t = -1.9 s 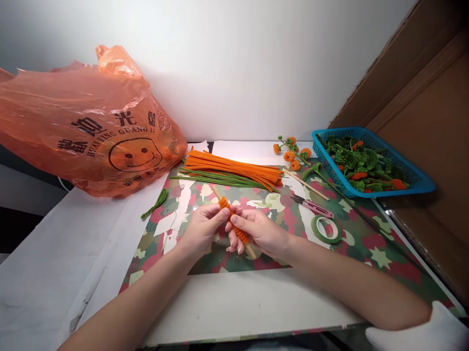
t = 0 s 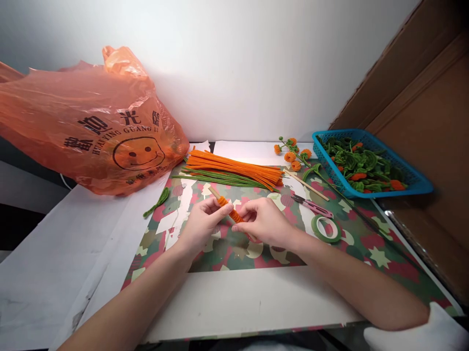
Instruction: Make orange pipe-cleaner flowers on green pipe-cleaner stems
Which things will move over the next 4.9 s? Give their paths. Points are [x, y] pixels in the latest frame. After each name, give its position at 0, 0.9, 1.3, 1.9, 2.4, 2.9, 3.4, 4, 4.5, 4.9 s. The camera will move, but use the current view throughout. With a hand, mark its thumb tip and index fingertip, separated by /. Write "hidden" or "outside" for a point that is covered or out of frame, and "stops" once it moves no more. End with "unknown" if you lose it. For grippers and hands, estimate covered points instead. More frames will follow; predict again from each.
coiled orange pipe cleaner: [232, 212] [233, 213] [232, 207] [244, 214] [245, 222] [244, 221] [244, 221] [251, 224] [244, 222] [241, 224]
left hand: [235, 204]/[228, 213] [230, 204]/[228, 207] [228, 201]/[224, 205] [232, 217]/[237, 221] [240, 224]/[233, 236] [244, 218]/[232, 236] [244, 218]/[233, 232] [245, 225]/[240, 231] [240, 225]/[236, 231] [241, 224]/[236, 238]
right hand: [232, 229]/[243, 229] [233, 234]/[240, 229] [246, 209]/[248, 219] [257, 214]/[260, 222] [254, 218]/[256, 228] [249, 211]/[257, 223] [249, 211]/[258, 223] [249, 216]/[266, 232] [252, 224]/[260, 231] [252, 228]/[258, 234]

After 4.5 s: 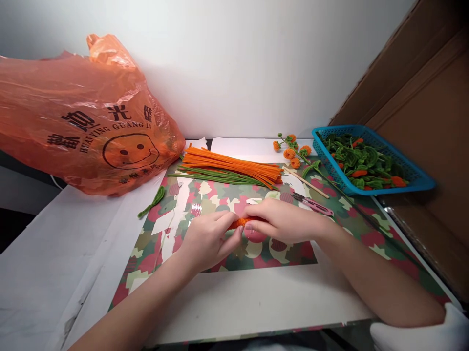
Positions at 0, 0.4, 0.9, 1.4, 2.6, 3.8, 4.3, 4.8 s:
coiled orange pipe cleaner: [242, 221] [239, 224] [237, 227] [239, 230] hidden hidden hidden [209, 203]
wooden stick: hidden hidden hidden hidden hidden hidden [273, 190] [244, 217]
left hand: [239, 225]/[235, 231] [239, 224]/[234, 238] [243, 228]/[240, 241] [245, 232]/[242, 244] [229, 235]/[235, 232] [242, 224]/[241, 232] [217, 198]/[215, 209] [213, 184]/[219, 195]
right hand: [250, 224]/[259, 231] [250, 228]/[257, 234] [252, 231]/[256, 236] [254, 230]/[259, 234] [250, 240]/[244, 242] [249, 219]/[264, 234] [278, 188]/[287, 201] [235, 191]/[238, 187]

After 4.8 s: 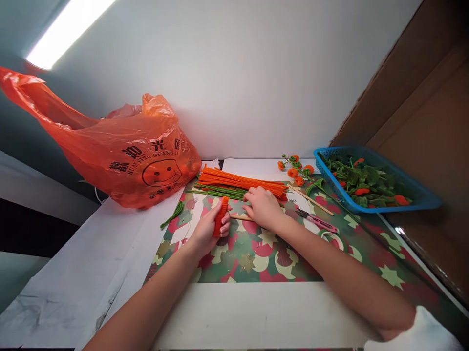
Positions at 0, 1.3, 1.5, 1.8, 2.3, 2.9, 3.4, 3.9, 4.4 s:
coiled orange pipe cleaner: [221, 216] [219, 210] [219, 210] [219, 210] [222, 210] [225, 213] [221, 213] [233, 221] [245, 235]
green pipe cleaner: hidden [261, 213] [261, 213] [262, 213] [262, 216] [260, 228] [252, 217] [228, 220] [251, 242]
left hand: [224, 199]/[229, 209] [224, 201]/[224, 212] [224, 202]/[225, 213] [225, 201]/[225, 212] [232, 206]/[231, 215] [237, 212]/[236, 221] [234, 210]/[233, 220] [244, 217]/[244, 231] [256, 239]/[251, 252]
right hand: [243, 206]/[246, 203] [287, 218]/[286, 224] [286, 218]/[285, 226] [288, 218]/[288, 228] [282, 222]/[282, 231] [278, 231]/[284, 246] [285, 224]/[289, 237] [282, 236]/[274, 226] [270, 233]/[268, 235]

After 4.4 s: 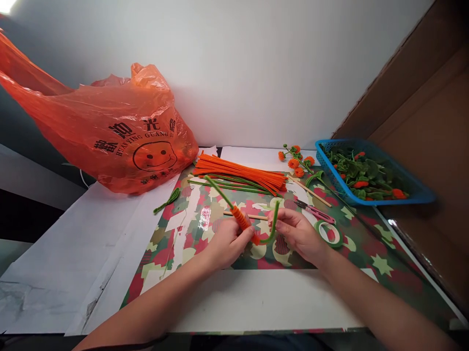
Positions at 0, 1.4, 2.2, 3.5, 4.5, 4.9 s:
coiled orange pipe cleaner: [245, 224] [248, 211] [255, 234] [249, 214] [252, 220] [253, 221]
green pipe cleaner: [251, 231] [264, 226] [276, 232] [266, 228] [268, 231] [268, 233]
left hand: [256, 228]/[250, 241] [254, 218]/[248, 200] [262, 229]/[263, 227] [253, 218]/[252, 206] [257, 222]/[256, 214] [258, 225]/[257, 220]
right hand: [271, 222]/[268, 224] [274, 211]/[270, 220] [279, 213]/[268, 210] [270, 217]/[271, 217] [275, 218]/[271, 220] [272, 220]/[270, 219]

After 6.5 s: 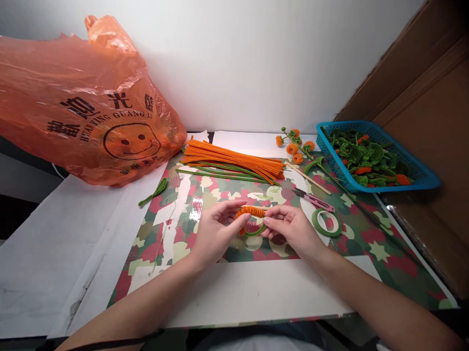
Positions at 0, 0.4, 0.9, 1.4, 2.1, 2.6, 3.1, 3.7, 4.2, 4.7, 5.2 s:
left hand: [251, 215]/[248, 206] [250, 212]/[244, 210] [251, 215]/[245, 212] [251, 216]/[246, 213] [254, 216]/[249, 212] [241, 201]/[247, 208] [249, 212]/[246, 209] [253, 216]/[251, 211] [252, 215]/[251, 211] [249, 208]/[255, 208] [244, 203]/[248, 207]
right hand: [260, 217]/[265, 219] [262, 216]/[266, 216] [261, 217]/[266, 219] [261, 218]/[268, 220] [262, 219]/[266, 220] [265, 213]/[268, 213] [268, 212]/[270, 212] [268, 213]/[268, 215] [262, 219]/[266, 218] [263, 217]/[264, 214] [274, 203]/[265, 213]

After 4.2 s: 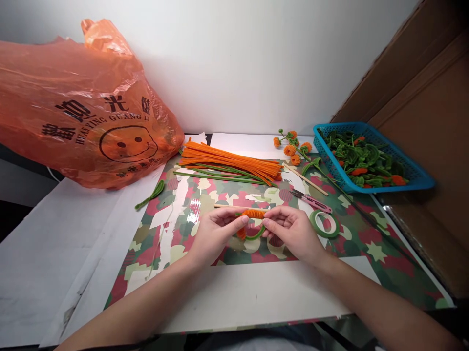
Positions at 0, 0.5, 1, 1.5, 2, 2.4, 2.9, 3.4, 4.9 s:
coiled orange pipe cleaner: [246, 215] [248, 214] [245, 212] [257, 197] [264, 215] [247, 226] [243, 226] [244, 225] [256, 214]
green pipe cleaner: [256, 235] [258, 232] [258, 226] [270, 195] [275, 202] [260, 213] [260, 209] [266, 214] [276, 205]
left hand: [250, 217]/[248, 213] [247, 210]/[253, 210] [242, 205]/[246, 209] [223, 189]/[222, 195] [231, 195]/[243, 198] [260, 220]/[260, 233] [254, 218]/[254, 235] [257, 219]/[259, 227] [258, 228]/[246, 239]
right hand: [259, 221]/[264, 220] [260, 219]/[262, 215] [271, 205]/[263, 215] [290, 193]/[281, 195] [289, 193]/[280, 196] [271, 203]/[262, 210] [284, 193]/[277, 197] [264, 214]/[257, 211] [278, 204]/[275, 204]

